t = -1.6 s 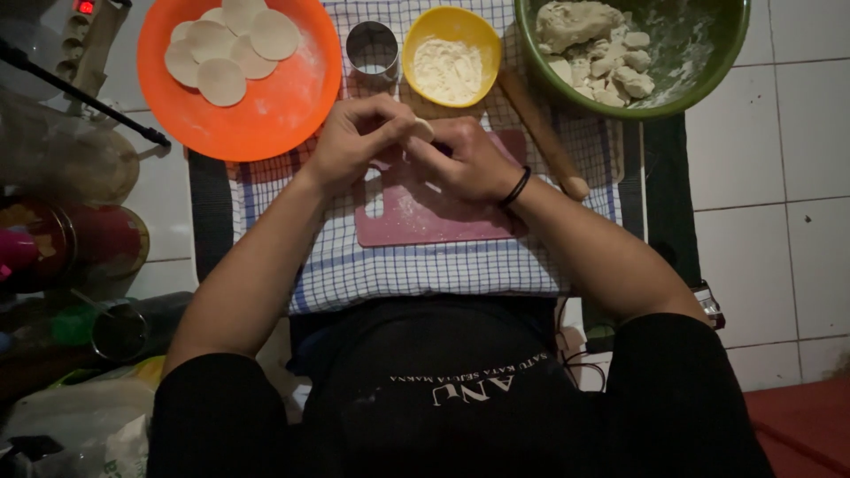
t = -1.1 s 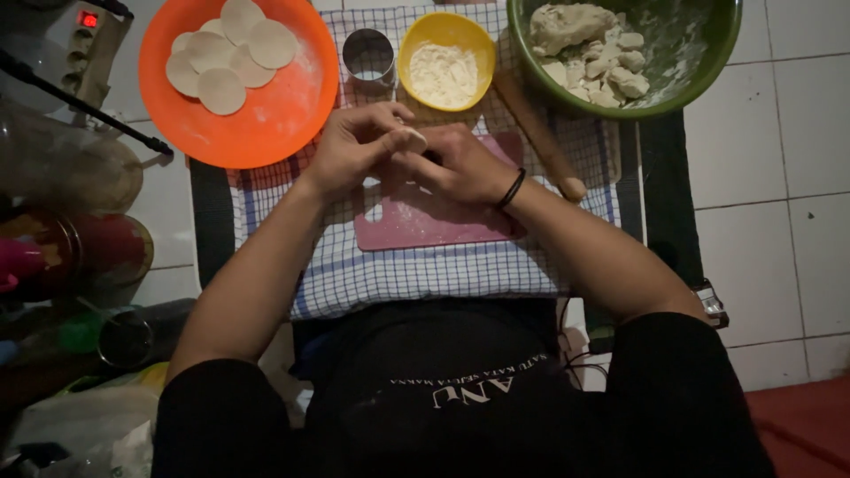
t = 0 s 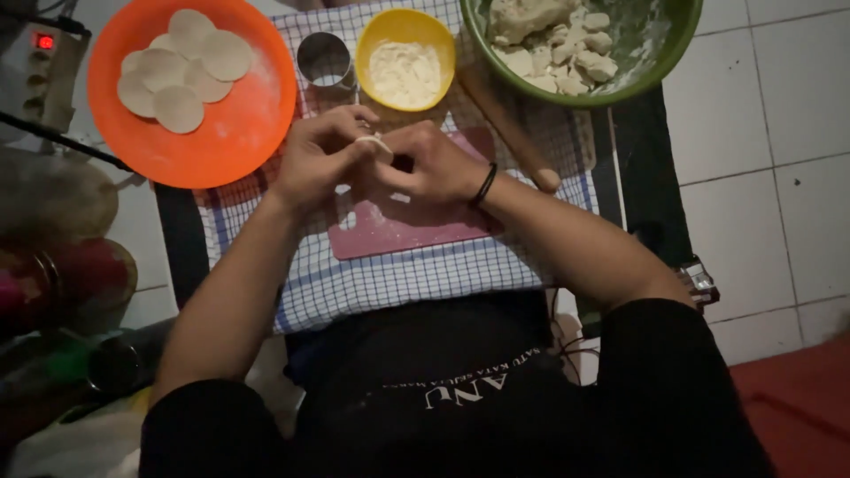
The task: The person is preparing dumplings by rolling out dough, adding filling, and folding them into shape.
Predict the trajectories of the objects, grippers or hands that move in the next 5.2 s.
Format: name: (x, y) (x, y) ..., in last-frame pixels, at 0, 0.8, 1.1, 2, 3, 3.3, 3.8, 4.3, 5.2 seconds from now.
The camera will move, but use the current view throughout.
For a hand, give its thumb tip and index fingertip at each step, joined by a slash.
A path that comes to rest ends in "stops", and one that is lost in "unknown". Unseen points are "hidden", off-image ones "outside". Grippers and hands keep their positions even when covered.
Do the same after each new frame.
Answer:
left hand: (373, 149)/(362, 153) (370, 135)/(364, 138) (378, 144)/(377, 134) (371, 135)/(373, 131) (370, 140)/(371, 136) stops
right hand: (371, 171)/(389, 179) (362, 176)/(387, 182) (371, 170)/(397, 184) (364, 167)/(390, 181) (372, 168)/(373, 171) stops

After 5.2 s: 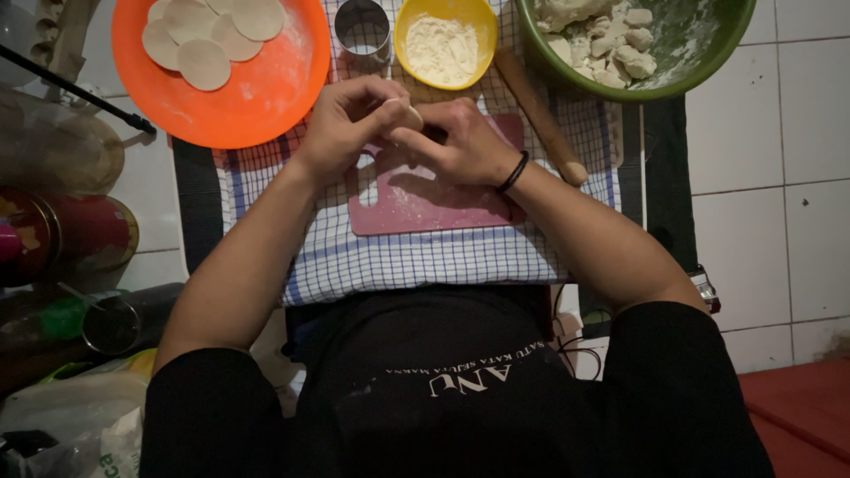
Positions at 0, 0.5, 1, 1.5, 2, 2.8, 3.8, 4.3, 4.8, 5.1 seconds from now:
small round dough wrapper: (406, 116) (405, 117) (404, 115) (394, 117) (394, 112) (397, 114) (399, 111) (403, 121) (419, 132) (436, 165)
left hand: (400, 110)/(400, 110) (402, 115)/(402, 112) (394, 108)/(394, 109) (401, 121)/(393, 119) (391, 109)/(393, 110) (399, 112)/(397, 115) (388, 99)/(393, 103) (398, 107)/(408, 103) (419, 146)/(412, 142) (440, 173)/(437, 160)
right hand: (399, 139)/(402, 145) (409, 134)/(409, 144) (395, 146)/(384, 125) (407, 143)/(405, 151) (392, 140)/(380, 139) (400, 139)/(402, 152) (404, 134)/(408, 147) (407, 118)/(404, 114) (427, 126)/(427, 121) (435, 149)/(439, 140)

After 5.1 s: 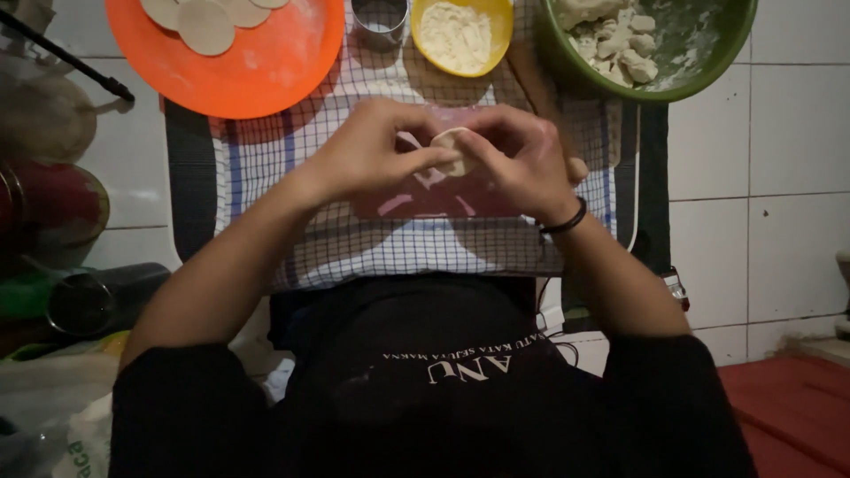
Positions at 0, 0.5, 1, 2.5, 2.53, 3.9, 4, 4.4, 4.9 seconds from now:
small round dough wrapper: (450, 151) (457, 160) (446, 161) (444, 153) (444, 153) (448, 156) (448, 155) (445, 154) (420, 142)
wooden rolling pin: (542, 106) (542, 106) (542, 106) hidden hidden (545, 107) (546, 107) (543, 125) (517, 134)
left hand: (453, 160)/(450, 146) (451, 157)/(449, 153) (443, 157)/(443, 150) (426, 174)/(428, 143) (421, 175)/(422, 145) (454, 194)/(434, 138) (454, 204)/(437, 145) (474, 233)/(467, 172) (461, 204)/(438, 154)
right hand: (449, 135)/(454, 126) (467, 143)/(469, 141) (453, 148)/(454, 143) (465, 88)/(464, 82) (467, 100)/(464, 92) (559, 150)/(568, 109) (565, 149)/(572, 130) (566, 165)/(564, 135) (547, 173)/(542, 135)

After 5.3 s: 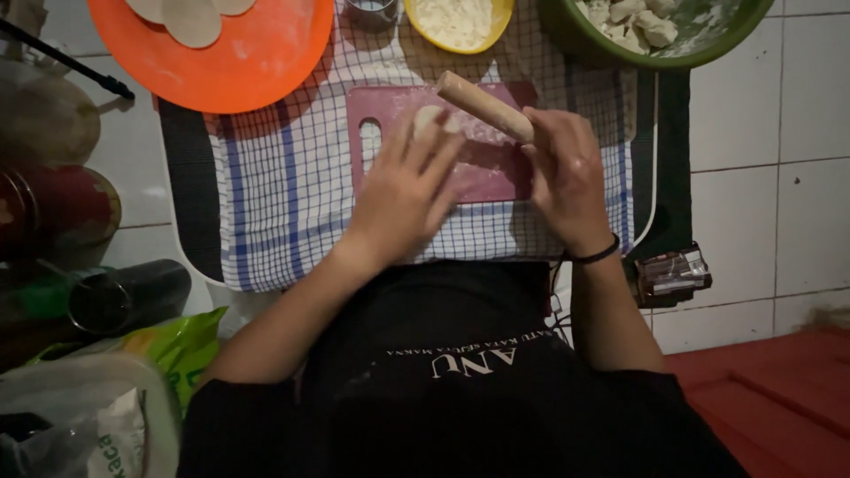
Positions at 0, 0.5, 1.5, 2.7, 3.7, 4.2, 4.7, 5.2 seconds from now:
wooden rolling pin: (499, 114) (497, 117) (483, 131) (482, 131) (484, 131) (482, 131) (459, 129) (455, 131)
left hand: (472, 184)/(467, 131) (462, 185)/(456, 135) (466, 179)/(460, 138) (463, 179)/(456, 142) (462, 182)/(453, 142) (461, 184)/(454, 143) (425, 149)/(417, 124) (422, 151)/(411, 110)
right hand: (522, 144)/(522, 112) (520, 144)/(519, 114) (509, 148)/(503, 119) (509, 149)/(504, 122) (509, 150)/(504, 121) (507, 151)/(502, 122) (496, 144)/(483, 115) (481, 153)/(479, 115)

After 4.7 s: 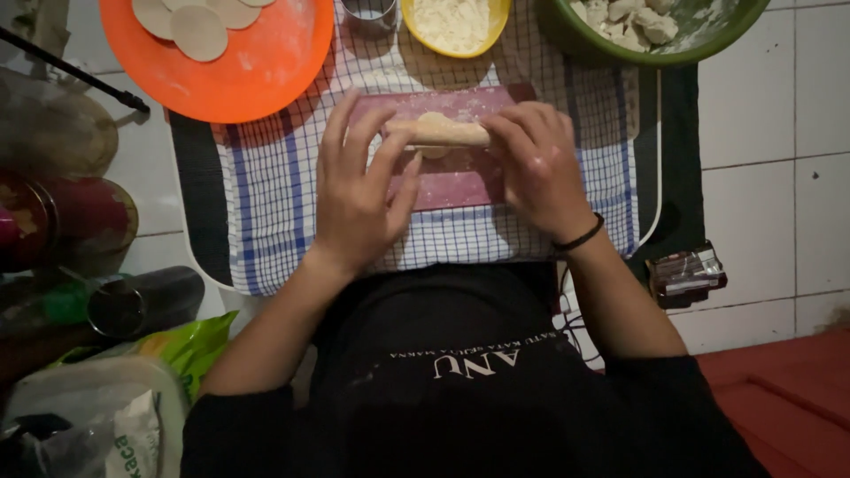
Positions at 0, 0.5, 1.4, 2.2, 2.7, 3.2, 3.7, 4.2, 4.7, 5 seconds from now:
small round dough wrapper: (433, 135) (433, 135) (433, 135) (433, 135) (433, 135) (433, 135) (433, 135) (439, 145) (437, 162) (435, 155)
wooden rolling pin: (454, 133) (451, 135) (451, 135) (450, 138) (441, 154) (441, 129) (441, 158) (448, 179) (441, 181) (440, 166)
left hand: (421, 154)/(412, 129) (419, 156)/(407, 116) (423, 160)/(413, 119) (430, 165)/(417, 117) (429, 191)/(416, 142) (434, 151)/(408, 90) (430, 202)/(418, 155) (434, 127)/(423, 123) (441, 143)/(432, 140) (412, 142)/(411, 121)
right hand: (493, 147)/(478, 118) (478, 155)/(474, 119) (479, 155)/(474, 119) (479, 159)/(473, 122) (478, 158)/(454, 143) (448, 136)/(473, 75) (475, 174)/(471, 147) (487, 191)/(479, 163) (476, 191)/(469, 163) (484, 171)/(475, 149)

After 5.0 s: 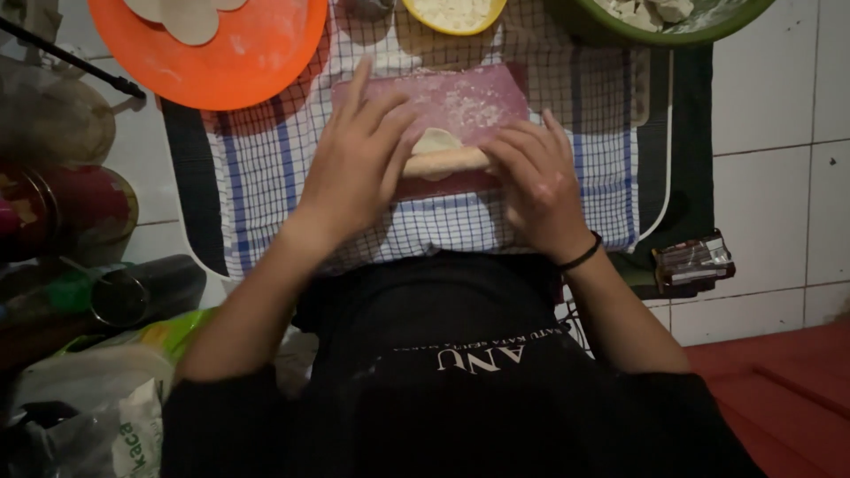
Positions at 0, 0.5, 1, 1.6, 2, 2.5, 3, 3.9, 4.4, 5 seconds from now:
small round dough wrapper: (437, 151) (437, 151) (437, 151) (437, 151) (437, 151) (437, 151) (437, 151) (458, 154) (463, 160) (467, 157)
wooden rolling pin: (446, 161) (446, 144) (450, 162) (454, 154) (451, 134) (452, 169) (453, 140) (550, 99) (555, 100) (526, 112)
left hand: (417, 135)/(416, 113) (431, 164)/(395, 106) (441, 220)/(410, 156) (444, 198)/(407, 131) (439, 146)/(404, 84) (447, 223)/(409, 156) (444, 156)/(417, 89) (473, 185)/(448, 122) (458, 153)/(471, 124) (474, 129)/(464, 134)
right hand: (493, 166)/(483, 143) (471, 144)/(479, 85) (463, 179)/(491, 109) (464, 163)/(501, 94) (464, 129)/(498, 60) (462, 197)/(498, 126) (460, 162)/(467, 118) (553, 130)/(570, 107) (561, 131)/(569, 108) (545, 134)/(555, 113)

